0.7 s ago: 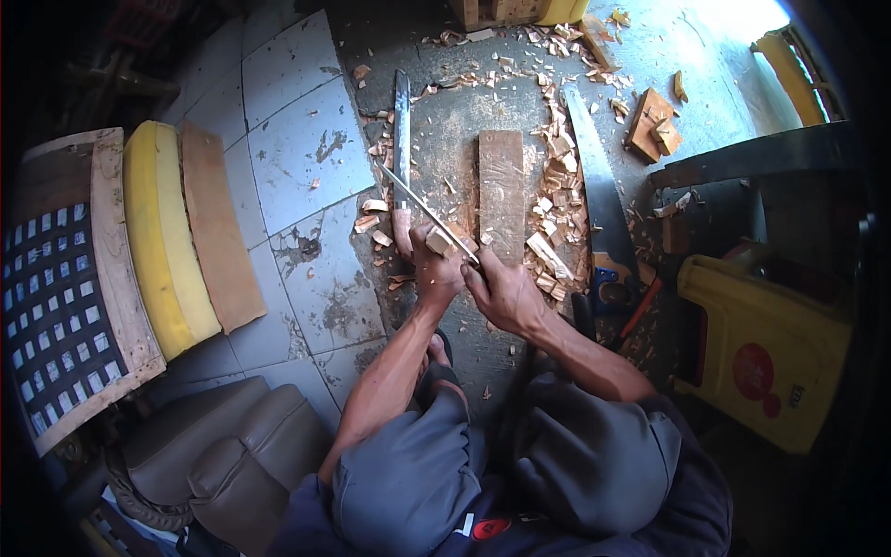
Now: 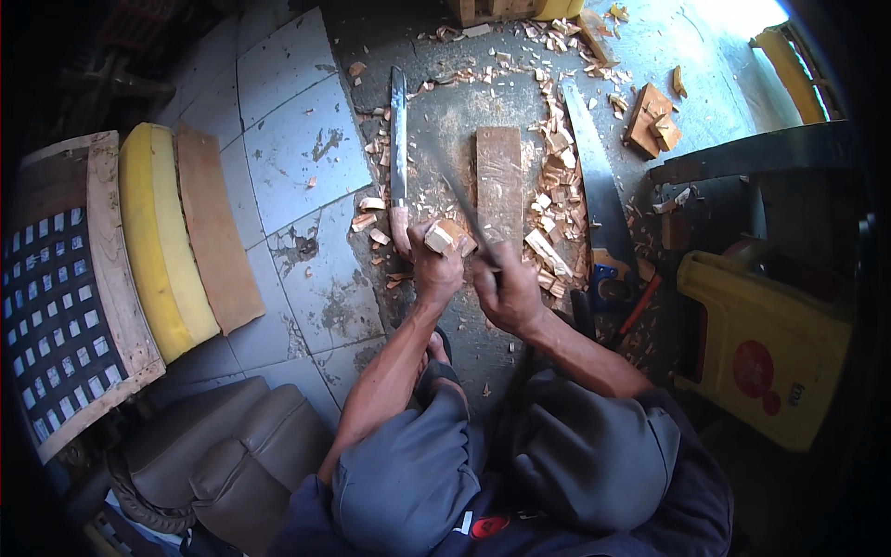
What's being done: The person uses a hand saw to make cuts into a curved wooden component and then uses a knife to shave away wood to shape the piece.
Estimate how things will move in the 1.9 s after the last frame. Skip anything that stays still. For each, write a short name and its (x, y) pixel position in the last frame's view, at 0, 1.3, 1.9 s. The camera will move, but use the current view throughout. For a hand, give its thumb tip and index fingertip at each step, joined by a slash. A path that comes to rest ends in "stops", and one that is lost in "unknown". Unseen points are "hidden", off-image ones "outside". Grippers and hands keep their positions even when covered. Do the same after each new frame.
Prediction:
long-bladed carving knife: (464, 206) (438, 219) (480, 184)
carved wooden piece: (447, 238) (442, 242) (438, 213)
left hand: (463, 238)/(443, 225) (469, 243)/(452, 231) (461, 207)/(431, 186)
right hand: (467, 264)/(477, 250) (462, 270)/(465, 237) (508, 248)/(495, 223)

